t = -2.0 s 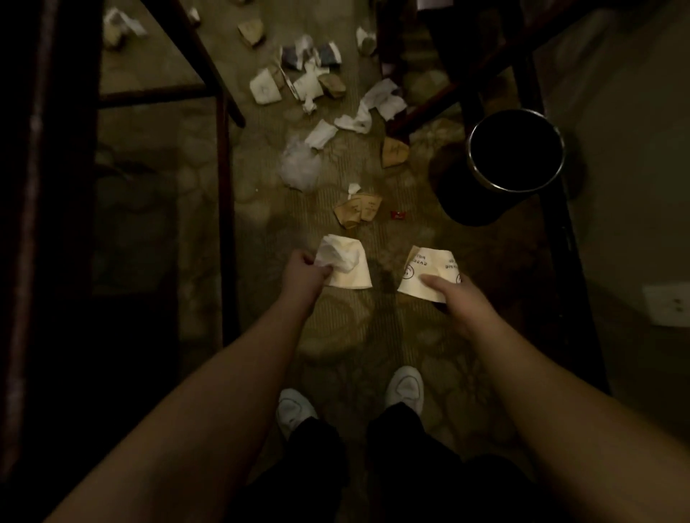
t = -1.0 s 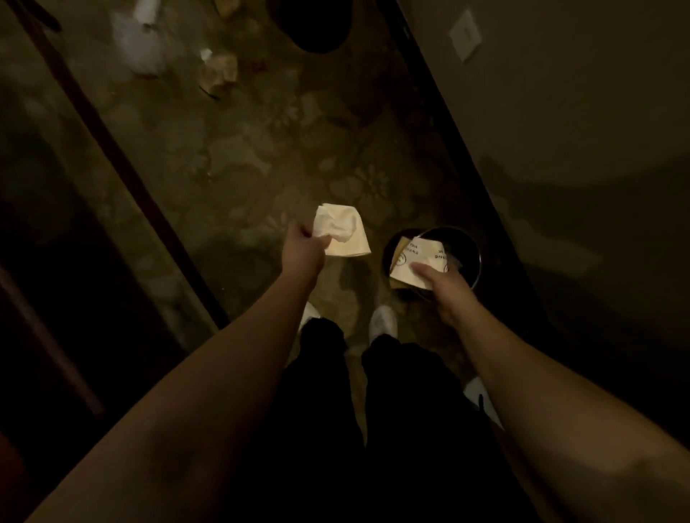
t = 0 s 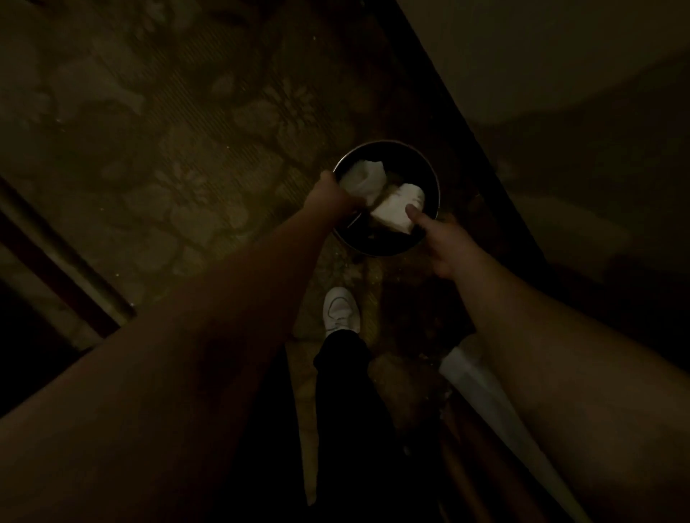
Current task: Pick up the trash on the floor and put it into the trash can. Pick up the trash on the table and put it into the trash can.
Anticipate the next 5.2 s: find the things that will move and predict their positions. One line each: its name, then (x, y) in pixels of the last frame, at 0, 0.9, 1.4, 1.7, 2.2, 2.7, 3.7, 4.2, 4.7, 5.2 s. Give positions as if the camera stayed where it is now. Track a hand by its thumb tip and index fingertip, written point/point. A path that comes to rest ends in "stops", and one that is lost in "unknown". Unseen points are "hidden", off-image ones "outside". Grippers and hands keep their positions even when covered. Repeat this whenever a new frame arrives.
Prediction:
left hand: (370, 200)/(336, 180) (12, 302)/outside unknown
right hand: (403, 202)/(431, 210) (250, 304)/(293, 156) unknown

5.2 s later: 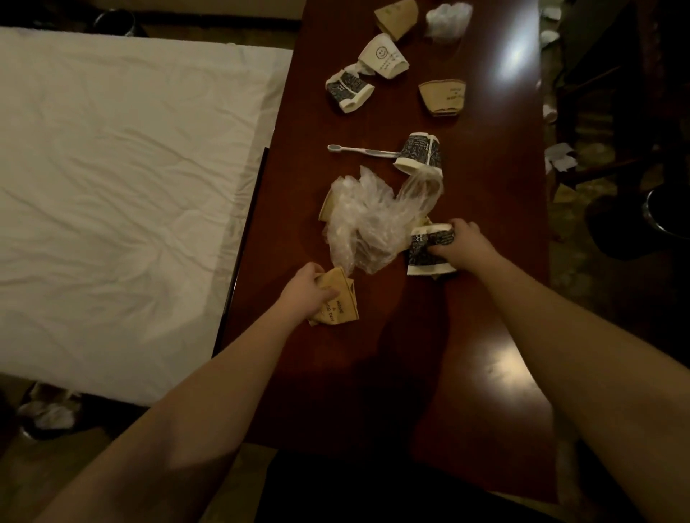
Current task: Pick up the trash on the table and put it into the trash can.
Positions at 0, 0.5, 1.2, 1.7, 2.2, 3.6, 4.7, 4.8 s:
flattened brown paper cup: (335, 298) (338, 367) (370, 403) (600, 513) outside outside hidden hidden
flattened brown paper cup: (348, 292) (355, 358) (394, 389) (628, 504) outside hidden hidden hidden
black patterned paper cup: (431, 249) (467, 317) (514, 431) outside outside outside hidden hidden
flattened brown paper cup: (437, 273) (474, 291) (517, 390) outside outside hidden hidden hidden
clear plastic bag: (373, 219) (362, 277) (356, 282) stops
left hand: (337, 289)/(322, 270) (345, 361)/(332, 337) (370, 403)/(355, 373) outside/(601, 477) outside outside outside outside
right hand: (429, 249)/(450, 223) (464, 319)/(485, 290) (511, 439)/(541, 401) outside outside outside outside outside

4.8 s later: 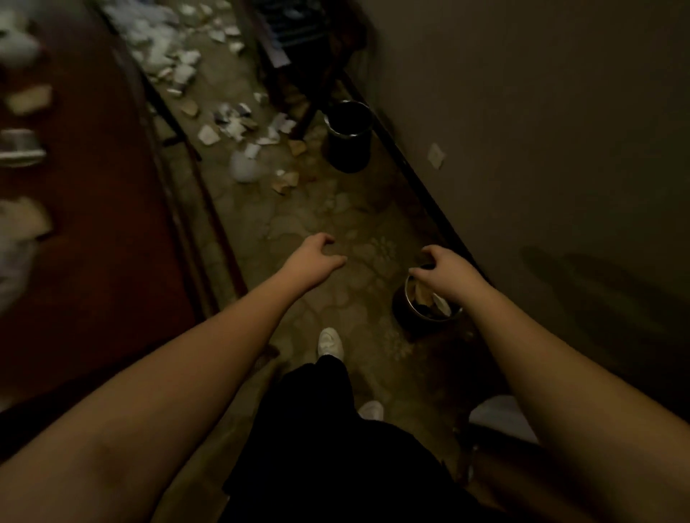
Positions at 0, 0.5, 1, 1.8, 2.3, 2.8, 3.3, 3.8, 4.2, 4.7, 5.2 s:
clear plastic bag: (11, 264) (11, 264) (7, 266) (54, 271) (21, 291) (21, 273) (10, 286) outside (23, 220) (37, 228) (29, 228)
flattened brown paper cup: (26, 218) (26, 218) (26, 218) (26, 218) (26, 218) (26, 218) (26, 218) (24, 223) (48, 231) (15, 142) (15, 157)
black patterned paper cup: (19, 148) (19, 148) (19, 148) (19, 148) (19, 148) (19, 148) (19, 148) (19, 148) (19, 148) (19, 148) (3, 169)
left hand: (344, 256)/(330, 238) (101, 294)/(88, 282) outside outside outside outside outside outside outside outside outside
right hand: (405, 268)/(418, 245) (196, 259)/(208, 226) (28, 261)/(51, 227) outside outside outside outside (11, 219)/(9, 196) (25, 225)/(37, 215) outside/(16, 127) (1, 142)/(13, 133)

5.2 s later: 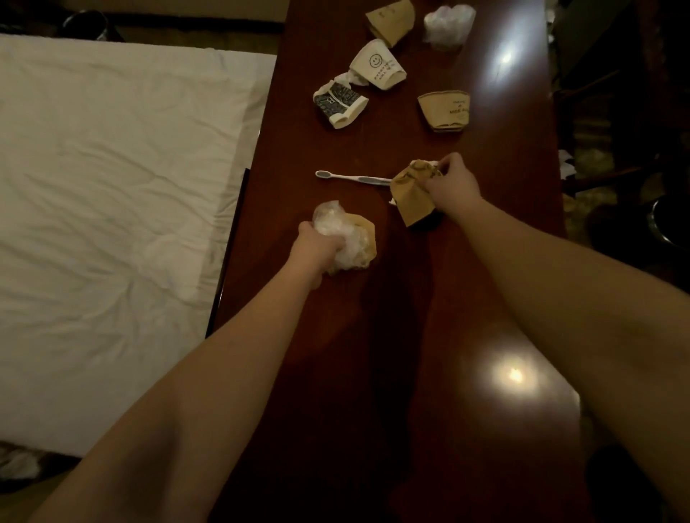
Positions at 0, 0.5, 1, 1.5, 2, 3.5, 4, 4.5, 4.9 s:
clear plastic bag: (342, 236) (402, 264) (660, 377) outside outside outside outside stops
flattened brown paper cup: (416, 192) (491, 284) outside outside outside outside hidden hidden hidden
flattened brown paper cup: (363, 238) (425, 277) (673, 407) outside outside hidden hidden hidden hidden
black patterned paper cup: (397, 201) (461, 271) outside outside outside outside hidden hidden hidden
left hand: (338, 240)/(314, 226) (405, 273)/(378, 246) outside/(659, 354) outside outside outside/(681, 196) outside outside outside
right hand: (423, 175)/(436, 166) (496, 270)/(521, 258) outside outside outside outside outside outside outside

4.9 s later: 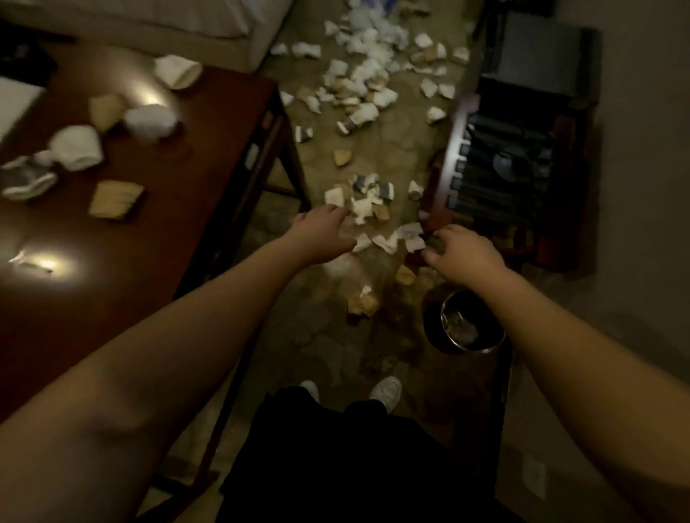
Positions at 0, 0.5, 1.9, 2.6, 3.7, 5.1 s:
white toothbrush: (32, 263) (32, 263) (20, 259) (1, 178) (29, 187) (33, 164)
flattened brown paper cup: (115, 199) (115, 199) (121, 203) (71, 152) (108, 175) (101, 103)
crushed black patterned paper cup: (26, 178) (26, 178) (26, 178) (26, 178) (52, 185) (56, 162)
white smiley-face paper cup: (75, 147) (75, 147) (75, 147) (75, 147) (111, 194) (104, 126)
flattened brown paper cup: (107, 111) (107, 111) (107, 111) (107, 111) (107, 111) (90, 99)
left hand: (359, 238)/(349, 207) (107, 298)/(96, 284) (24, 256)/(16, 265) outside/(0, 191) (38, 183)/(30, 189) (48, 162)/(46, 166)
right hand: (424, 250)/(435, 236) (189, 260)/(202, 248) (113, 211)/(132, 185) (72, 141)/(76, 141) (97, 170)/(107, 155) (92, 99)/(107, 95)

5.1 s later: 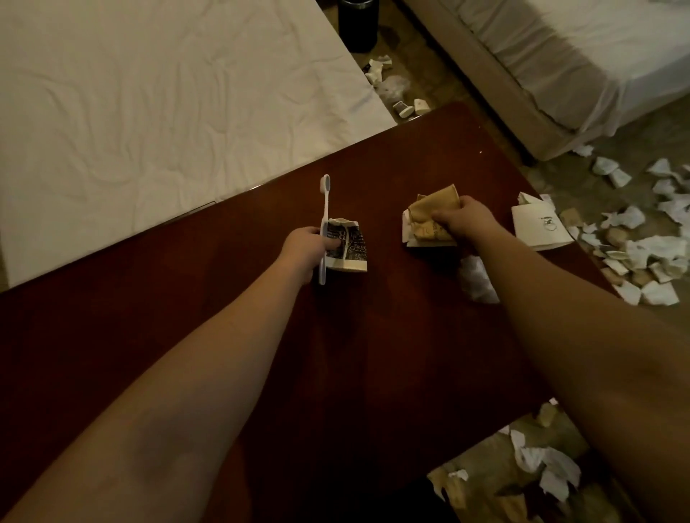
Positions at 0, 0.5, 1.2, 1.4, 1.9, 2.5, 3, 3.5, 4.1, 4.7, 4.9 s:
white toothbrush: (325, 229) (310, 261) outside outside outside outside outside hidden hidden hidden hidden
flattened brown paper cup: (433, 212) (442, 265) outside outside outside outside outside hidden hidden hidden hidden
crushed black patterned paper cup: (345, 246) (340, 280) outside outside outside outside outside hidden hidden hidden hidden
white smiley-face paper cup: (413, 231) (406, 269) outside outside outside outside outside outside hidden hidden hidden
flattened brown paper cup: (427, 201) (433, 234) hidden hidden hidden hidden outside hidden hidden hidden hidden
left hand: (339, 245)/(331, 236) (324, 283)/(323, 269) outside outside outside outside outside outside outside (390, 519)/(390, 467) (394, 445)/(389, 408)
right hand: (433, 212)/(445, 204) (444, 265)/(462, 251) outside outside outside outside outside outside outside outside outside/(538, 519)

